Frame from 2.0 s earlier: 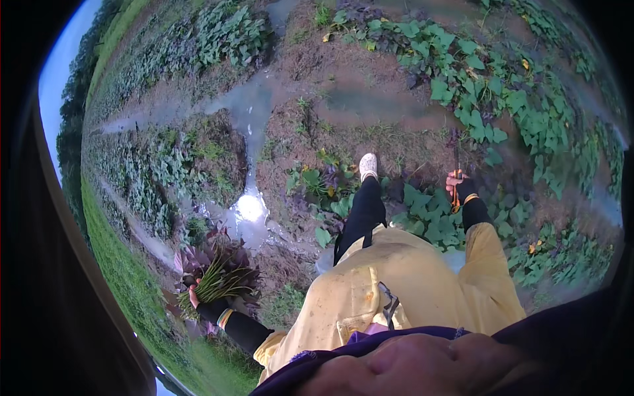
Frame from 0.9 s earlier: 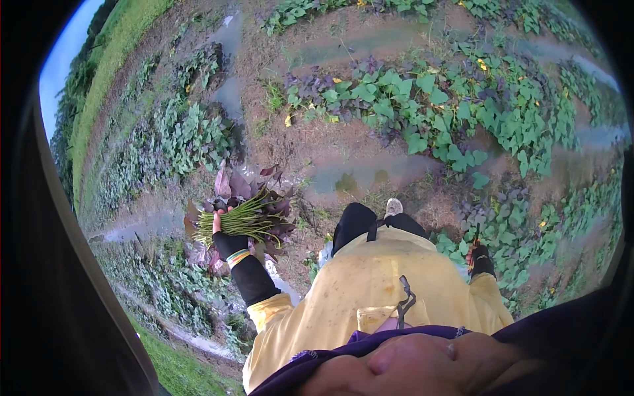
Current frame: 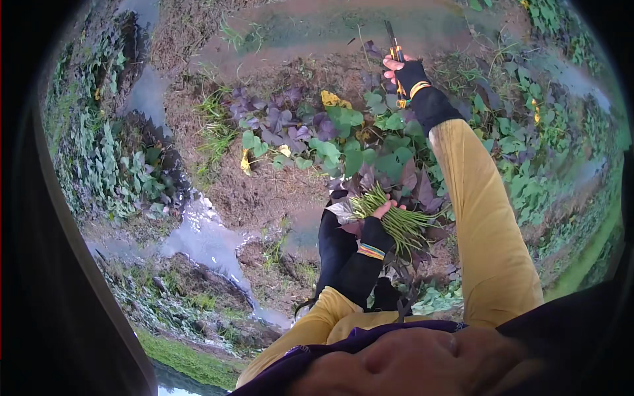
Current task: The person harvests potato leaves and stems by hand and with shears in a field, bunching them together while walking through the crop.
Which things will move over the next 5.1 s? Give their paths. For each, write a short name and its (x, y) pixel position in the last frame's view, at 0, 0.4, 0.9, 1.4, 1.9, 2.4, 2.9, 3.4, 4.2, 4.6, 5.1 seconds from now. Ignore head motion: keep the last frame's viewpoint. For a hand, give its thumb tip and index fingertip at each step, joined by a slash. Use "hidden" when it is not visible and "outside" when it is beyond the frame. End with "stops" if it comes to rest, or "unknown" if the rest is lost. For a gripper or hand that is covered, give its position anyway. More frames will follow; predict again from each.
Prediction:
orange and black cutter: (396, 54) (380, 93) (399, 194) (428, 157) (444, 211) (405, 266) (411, 281) (390, 295) (388, 311) (397, 295) (392, 299)
large bunch of purple potato leaves: (388, 213) (355, 201) (381, 201) (377, 210) (390, 233) (426, 267) (438, 277) (486, 281) (401, 295) stops
left hand: (385, 203)/(388, 196) (360, 193)/(364, 194) (385, 199)/(392, 202) (382, 217)/(382, 216) (392, 238)/(390, 235) (414, 261)/(414, 257) (423, 251)/(422, 245) (476, 279)/(478, 272) (391, 285)/(393, 282) (388, 288)/(390, 290) (396, 305)/(396, 308)
right hand: (383, 61)/(386, 59) (369, 95)/(368, 95) (402, 202)/(401, 193) (430, 165)/(429, 155) (439, 218)/(441, 209) (402, 270)/(403, 262) (409, 276)/(409, 275) (393, 292)/(392, 289) (392, 310)/(391, 310) (399, 293)/(396, 291) (395, 296)/(395, 293)

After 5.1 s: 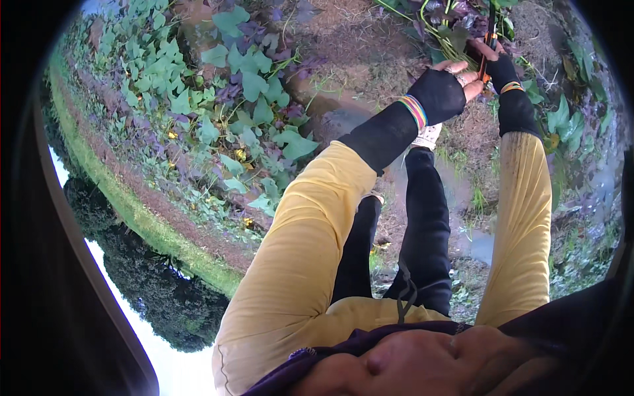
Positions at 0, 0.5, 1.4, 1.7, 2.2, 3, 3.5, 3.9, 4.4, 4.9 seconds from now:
orange and black cutter: (489, 42) (507, 90) (339, 184) (307, 175) (300, 199) (281, 208) (256, 179) (227, 70) (256, 168) (246, 130)
small bunch of potato stems and leaves: hidden hidden (305, 226) (298, 227) (307, 235) (278, 209) (259, 206) (262, 205) (252, 160) (259, 195)
left hand: (466, 95)/(479, 86) (373, 197)/(371, 185) (308, 238)/(311, 232) (298, 240)/(303, 234) (303, 252)/(306, 246) (269, 216)/(278, 203) (247, 218)/(248, 206) (256, 204)/(262, 193) (249, 158)/(257, 150) (259, 197)/(263, 197)
right hand: (478, 41)/(474, 38) (489, 93)/(490, 80) (341, 190)/(339, 182) (310, 178)/(308, 170) (297, 202)/(306, 205) (285, 215)/(283, 208) (260, 189)/(267, 188) (233, 75)/(230, 66) (257, 176)/(260, 168) (247, 128)/(243, 126)

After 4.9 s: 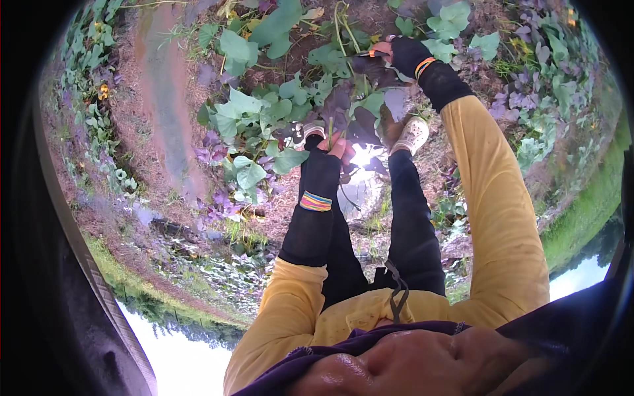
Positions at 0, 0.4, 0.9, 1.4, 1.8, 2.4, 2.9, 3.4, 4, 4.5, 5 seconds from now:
orange and black cutter: (373, 53) (424, 33) (392, 54) (390, 123) (384, 145) (392, 189) (398, 173) (382, 136) (389, 121) (402, 135) (411, 136)
small bunch of potato stems and leaves: (339, 134) (333, 163) (335, 183) (373, 191) (352, 193) (375, 172) (375, 168) (387, 178) (383, 176) (388, 182) (385, 181)
left hand: (339, 137)/(347, 144) (332, 163)/(340, 160) (330, 185)/(340, 175) (368, 192)/(383, 186) (335, 174)/(351, 173) (365, 170)/(373, 156) (367, 170)/(372, 160) (380, 181)/(386, 174) (380, 180)/(386, 174) (392, 186)/(394, 179) (383, 185)/(389, 178)
right hand: (383, 58)/(377, 47) (430, 36)/(423, 26) (404, 56)/(399, 50) (376, 137)/(375, 132) (398, 149)/(385, 133) (410, 185)/(387, 176) (398, 181)/(392, 168) (387, 145)/(386, 131) (392, 137)/(386, 118) (392, 150)/(393, 144) (397, 156)/(394, 143)

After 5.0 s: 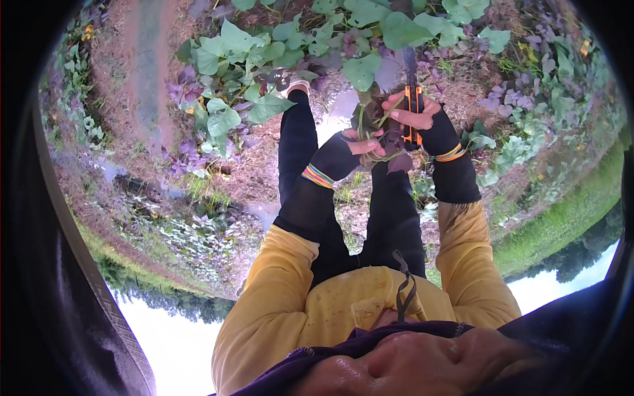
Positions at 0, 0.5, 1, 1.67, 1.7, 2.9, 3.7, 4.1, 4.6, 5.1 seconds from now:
orange and black cutter: (413, 95) (398, 98) (402, 90) (386, 90) (386, 90) (384, 108) (425, 92) (367, 120) (374, 93) (364, 96)
small bunch of potato stems and leaves: (376, 139) (374, 136) (377, 137) (376, 140) (374, 138) (351, 119) (332, 125) (348, 125) (362, 130) (353, 126)
left hand: (372, 144)/(380, 138) (378, 141)/(386, 128) (381, 135)/(393, 124) (376, 142)/(389, 132) (375, 141)/(388, 130) (359, 127)/(365, 118) (338, 121)/(340, 117) (351, 124)/(360, 117) (363, 132)/(370, 122) (355, 123)/(365, 103)
right hand: (395, 113)/(393, 100) (385, 113)/(384, 112) (389, 103)/(392, 101) (377, 111)/(379, 99) (377, 110)/(381, 98) (375, 122)/(370, 111) (402, 100)/(403, 82) (361, 128)/(358, 118) (371, 105)/(367, 104) (366, 117)/(354, 120)

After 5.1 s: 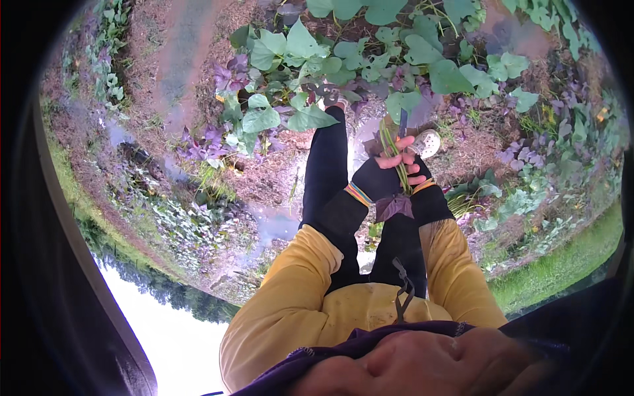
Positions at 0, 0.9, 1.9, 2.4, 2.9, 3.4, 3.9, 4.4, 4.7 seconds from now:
orange and black cutter: (402, 131) outside (359, 3) (409, 16) (477, 99) (470, 137) (477, 132) (481, 112) (499, 125)
small bunch of potato stems and leaves: (394, 158) (325, 99) (322, 67) (338, 80) (396, 115) (448, 125) (456, 114) (459, 136) (458, 127)
left hand: (398, 157)/(409, 140) (321, 85)/(336, 87) (318, 56)/(333, 54) (341, 69)/(351, 68) (400, 98)/(406, 98) (457, 106)/(460, 111) (448, 113)/(458, 110) (465, 125)/(473, 135) (453, 108)/(460, 123)
right hand: (400, 151)/(388, 151) outside (369, 12)/outside (392, 27)/(398, 32) (466, 103)/(463, 92) (477, 145)/(474, 131) (467, 131)/(475, 115) (471, 114)/(465, 114) (489, 124)/(489, 117)

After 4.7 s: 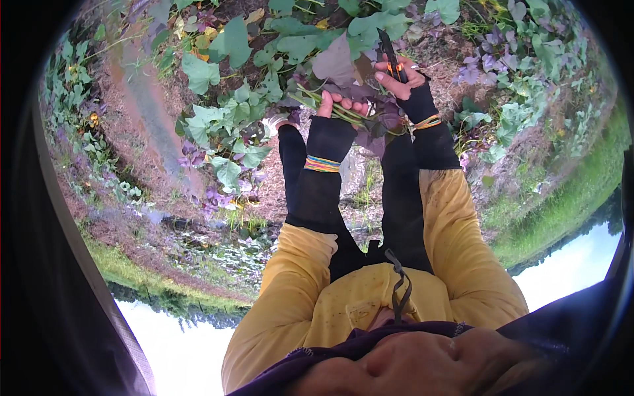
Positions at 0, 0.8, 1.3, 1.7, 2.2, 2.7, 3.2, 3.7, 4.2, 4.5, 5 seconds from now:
orange and black cutter: (395, 67) (364, 105) (365, 129) (378, 109) (382, 117) (385, 123) (408, 65) (429, 82) (397, 118) (414, 99) (419, 89)
small bunch of potato stems and leaves: (339, 107) (332, 106) (312, 121) (362, 148) (326, 109) (358, 97) (338, 113) (363, 125) (373, 106) (385, 122) (393, 116)
left hand: (323, 94)/(337, 102) (313, 95)/(329, 99) (281, 104)/(292, 107) (371, 136)/(385, 148) (323, 94)/(335, 108) (370, 103)/(368, 102) (350, 107)/(355, 103) (367, 122)/(370, 121) (378, 91)/(383, 89) (387, 107)/(397, 111) (400, 115)/(406, 124)
right hand: (379, 76)/(380, 67) (376, 106)/(370, 95) (352, 139)/(348, 130) (362, 127)/(361, 126) (439, 79)/(441, 73) (382, 128)/(386, 122) (406, 68)/(410, 65) (415, 83)/(413, 78) (393, 123)/(392, 113) (405, 103)/(398, 97) (406, 91)/(405, 91)

